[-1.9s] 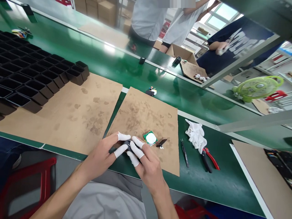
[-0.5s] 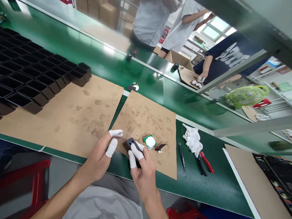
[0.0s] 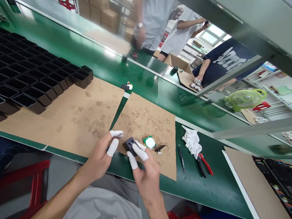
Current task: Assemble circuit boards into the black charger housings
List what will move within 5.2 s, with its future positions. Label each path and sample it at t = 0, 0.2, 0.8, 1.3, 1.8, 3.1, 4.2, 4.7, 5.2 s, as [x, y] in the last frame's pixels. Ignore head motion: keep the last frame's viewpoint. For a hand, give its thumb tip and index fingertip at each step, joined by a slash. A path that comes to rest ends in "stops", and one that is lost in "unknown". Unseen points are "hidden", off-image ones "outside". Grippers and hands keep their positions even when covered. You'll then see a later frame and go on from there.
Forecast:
black charger housing with plug cover: [130, 147] [129, 146] [132, 148] [133, 148] [133, 151] [131, 147] [133, 151] [134, 159] [131, 169]
left hand: [117, 138]/[122, 135] [117, 138]/[122, 135] [116, 139]/[121, 135] [126, 149]/[128, 138] [125, 151]/[132, 143] [118, 142]/[120, 133] [112, 143]/[117, 135] [113, 144]/[117, 138] [129, 187]/[129, 146]
right hand: [132, 154]/[130, 143] [129, 153]/[126, 145] [132, 154]/[136, 143] [131, 154]/[140, 140] [130, 156]/[133, 144] [131, 153]/[129, 145] [131, 158]/[131, 151] [133, 164]/[145, 160] [127, 175]/[143, 167]

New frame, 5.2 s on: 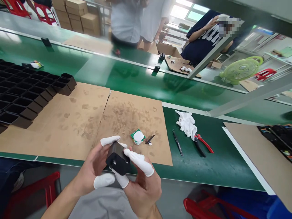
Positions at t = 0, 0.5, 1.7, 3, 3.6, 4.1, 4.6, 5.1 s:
black charger housing with plug cover: [118, 159] [119, 163] [119, 170] [126, 169] [125, 163] [129, 164] [130, 159] [131, 159]
left hand: [113, 175]/[118, 139] [128, 173]/[111, 144] [121, 183]/[123, 151] [131, 185]/[129, 157] [130, 174]/[125, 150] [135, 174]/[130, 151] [136, 168]/[130, 149] [136, 168]/[129, 148]
right hand: [117, 166]/[128, 155] [127, 174]/[136, 168] [126, 182]/[129, 172] [135, 187]/[130, 183] [135, 176]/[132, 172] [170, 167]/[175, 159] [136, 172]/[138, 162] [140, 173]/[137, 169]

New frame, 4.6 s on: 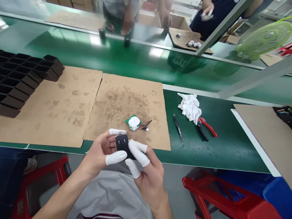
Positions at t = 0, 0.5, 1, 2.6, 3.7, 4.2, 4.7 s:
black charger housing with plug cover: [123, 145] [124, 145] [118, 148] [125, 147] [117, 143] [114, 150] [111, 140]
left hand: [128, 154]/[124, 135] [128, 154]/[123, 134] [125, 156]/[111, 135] [130, 157]/[117, 140] [119, 148]/[121, 134] [103, 141]/[115, 137] [107, 137]/[112, 128]
right hand: [130, 158]/[129, 148] [134, 158]/[129, 155] [127, 151]/[131, 142] [131, 142]/[113, 143] [121, 129]/[120, 125] [113, 124]/[115, 127] [118, 136]/[114, 131]

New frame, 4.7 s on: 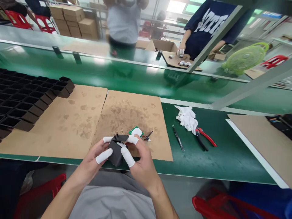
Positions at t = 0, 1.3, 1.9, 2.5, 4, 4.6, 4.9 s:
black charger housing with plug cover: [116, 151] [105, 153] [105, 153] [106, 153] [108, 151] stops
black tweezers: [178, 138] [126, 155] [125, 154] [124, 153] [131, 156] [130, 154] [131, 153]
left hand: [113, 148]/[116, 139] [103, 152]/[110, 140] [105, 150]/[108, 136] [107, 151]/[109, 136] [110, 154]/[108, 136] [108, 152]/[107, 135] [108, 151]/[107, 135]
right hand: [122, 147]/[118, 142] [136, 164]/[128, 154] [132, 163]/[125, 154] [130, 161]/[123, 152] [138, 160]/[133, 169] [136, 156]/[139, 175] [138, 155]/[138, 172]

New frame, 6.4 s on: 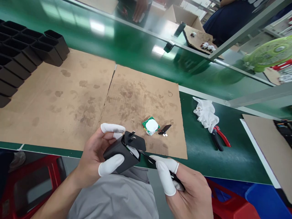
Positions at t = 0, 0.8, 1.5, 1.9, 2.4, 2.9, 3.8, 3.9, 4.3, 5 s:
right hand: [160, 163]/[161, 185] [159, 161]/[150, 168] [158, 161]/[151, 169] [153, 158]/[158, 180] [152, 160]/[153, 177] [154, 159]/[150, 169] [158, 158]/[154, 168] [158, 159]/[152, 170] [158, 161]/[149, 163] [156, 158]/[149, 166]

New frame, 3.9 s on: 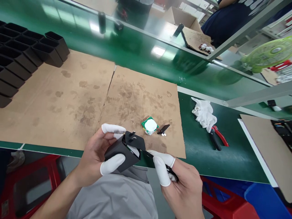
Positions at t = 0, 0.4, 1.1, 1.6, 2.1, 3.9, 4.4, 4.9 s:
black charger housing with plug cover: [125, 152] [124, 152] [124, 153] [124, 154] [129, 142] hidden hidden [144, 126]
black tweezers: [157, 162] [158, 162] [158, 161] [160, 163] [182, 140] stops
left hand: [127, 155]/[124, 133] [127, 155]/[123, 133] [125, 154]/[123, 132] [126, 155]/[124, 134] [129, 142]/[125, 127] unknown
right hand: [156, 158]/[151, 168] [157, 160]/[148, 162] [154, 157]/[148, 164] [156, 157]/[148, 165] [179, 141]/[183, 135] unknown

